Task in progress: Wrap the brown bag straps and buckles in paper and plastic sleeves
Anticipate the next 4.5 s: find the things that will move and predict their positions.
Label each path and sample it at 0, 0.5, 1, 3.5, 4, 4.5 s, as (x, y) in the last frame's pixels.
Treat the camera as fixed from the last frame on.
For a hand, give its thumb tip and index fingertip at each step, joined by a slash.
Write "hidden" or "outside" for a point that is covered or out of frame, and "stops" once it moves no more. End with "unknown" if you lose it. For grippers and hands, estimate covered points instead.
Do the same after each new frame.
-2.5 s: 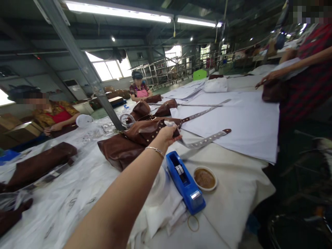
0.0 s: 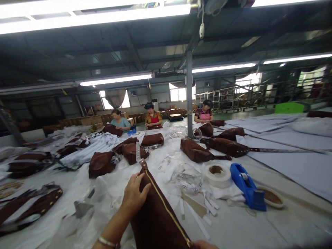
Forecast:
brown leather bag with gold zipper and buckle: (157, 214) (163, 206) (167, 199) hidden hidden (164, 198)
left hand: (148, 184)/(144, 175) (154, 201)/(151, 191) (178, 241)/(185, 225) unknown

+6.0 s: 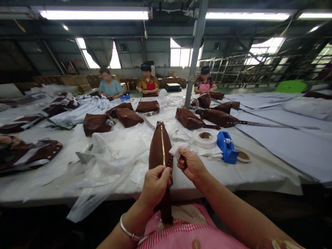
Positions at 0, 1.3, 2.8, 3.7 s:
brown leather bag with gold zipper and buckle: (161, 154) (154, 157) (157, 153) (159, 156)
small clear plastic sleeve: (177, 150) (177, 156) (171, 160) (172, 177)
left hand: (170, 168)/(172, 174) (169, 175)/(170, 182) (166, 174)/(170, 170) (171, 185)/(175, 182)
right hand: (178, 149)/(182, 154) (178, 154)/(182, 160) (171, 182)/(171, 183) (179, 176)/(175, 178)

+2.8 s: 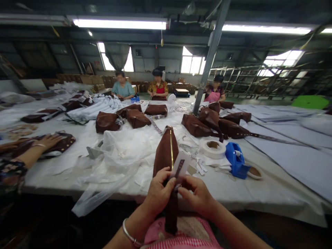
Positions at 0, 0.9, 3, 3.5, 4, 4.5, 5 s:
brown leather bag with gold zipper and buckle: (167, 158) (169, 161) hidden hidden (177, 161) (172, 159) (168, 159)
small clear plastic sleeve: (181, 167) (181, 185) hidden hidden (183, 168) (181, 174) (179, 180)
left hand: (175, 180)/(178, 177) (180, 193)/(184, 190) unknown
right hand: (179, 190)/(179, 191) (188, 185)/(184, 187) (246, 158)/(246, 162) unknown

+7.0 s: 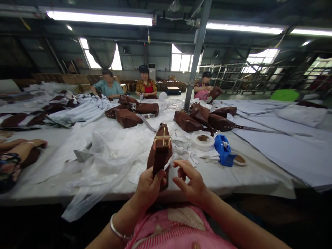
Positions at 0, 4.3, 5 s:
brown leather bag with gold zipper and buckle: (160, 156) (165, 150) (161, 159)
small clear plastic sleeve: (169, 163) (180, 176) hidden
white wrapping paper piece: hidden (200, 149) (166, 159)
left hand: (163, 170)/(164, 178) (168, 162)/(169, 167) (170, 168)/(167, 166)
right hand: (174, 178)/(172, 164) (203, 152)/(204, 154) (177, 182)/(173, 172)

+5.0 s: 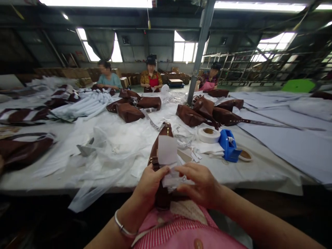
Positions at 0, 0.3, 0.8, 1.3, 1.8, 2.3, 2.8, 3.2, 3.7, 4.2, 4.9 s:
brown leather bag with gold zipper and buckle: (162, 156) (163, 154) (162, 154) (161, 156) (160, 156) (159, 156) (157, 158) stops
white wrapping paper piece: (168, 156) (177, 167) (178, 154) (161, 155) (157, 154) (152, 163) (155, 165) (156, 163) (156, 161) (157, 158) (157, 157)
left hand: (172, 166)/(169, 163) (168, 162)/(169, 165) (167, 166)/(168, 169) (168, 168)/(171, 179) (163, 167)/(166, 176) (166, 168)/(172, 181) (171, 175)/(175, 184) (165, 173)/(170, 183) (165, 174)/(169, 183) (171, 180)/(172, 190) (166, 174)/(169, 182)
right hand: (179, 181)/(175, 170) (176, 177)/(178, 185) (179, 151)/(180, 159) (175, 153)/(178, 161) (170, 153)/(174, 162) (167, 157)/(166, 168) (168, 158)/(169, 167) (170, 157)/(175, 167) (169, 158)/(173, 164) (168, 157)/(171, 162) (168, 160)/(171, 167)

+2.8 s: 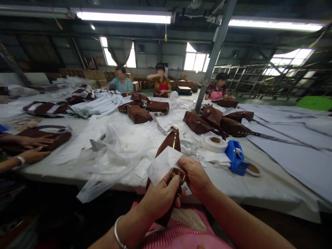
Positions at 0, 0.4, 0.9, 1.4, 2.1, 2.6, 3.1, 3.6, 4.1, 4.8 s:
white wrapping paper piece: (164, 164) (166, 162) (165, 160) (166, 158) (166, 158) (164, 164) (163, 171) (168, 162) (176, 155) (169, 159)
left hand: (179, 175)/(182, 184) (174, 172)/(178, 183) (174, 174)/(176, 182) (180, 179)/(180, 189) (175, 174)/(177, 182) (175, 174)/(178, 183) (177, 180)/(179, 185) (178, 178)/(179, 176) (178, 177)/(178, 174) (170, 170)/(170, 177)
right hand: (177, 159)/(177, 168) (180, 158)/(183, 168) (179, 159)/(181, 165) (178, 158)/(179, 164) (177, 161)/(179, 169) (178, 161)/(180, 171) (177, 164)/(179, 176) (179, 167)/(174, 158) (177, 169)/(175, 170) (177, 178)/(177, 183)

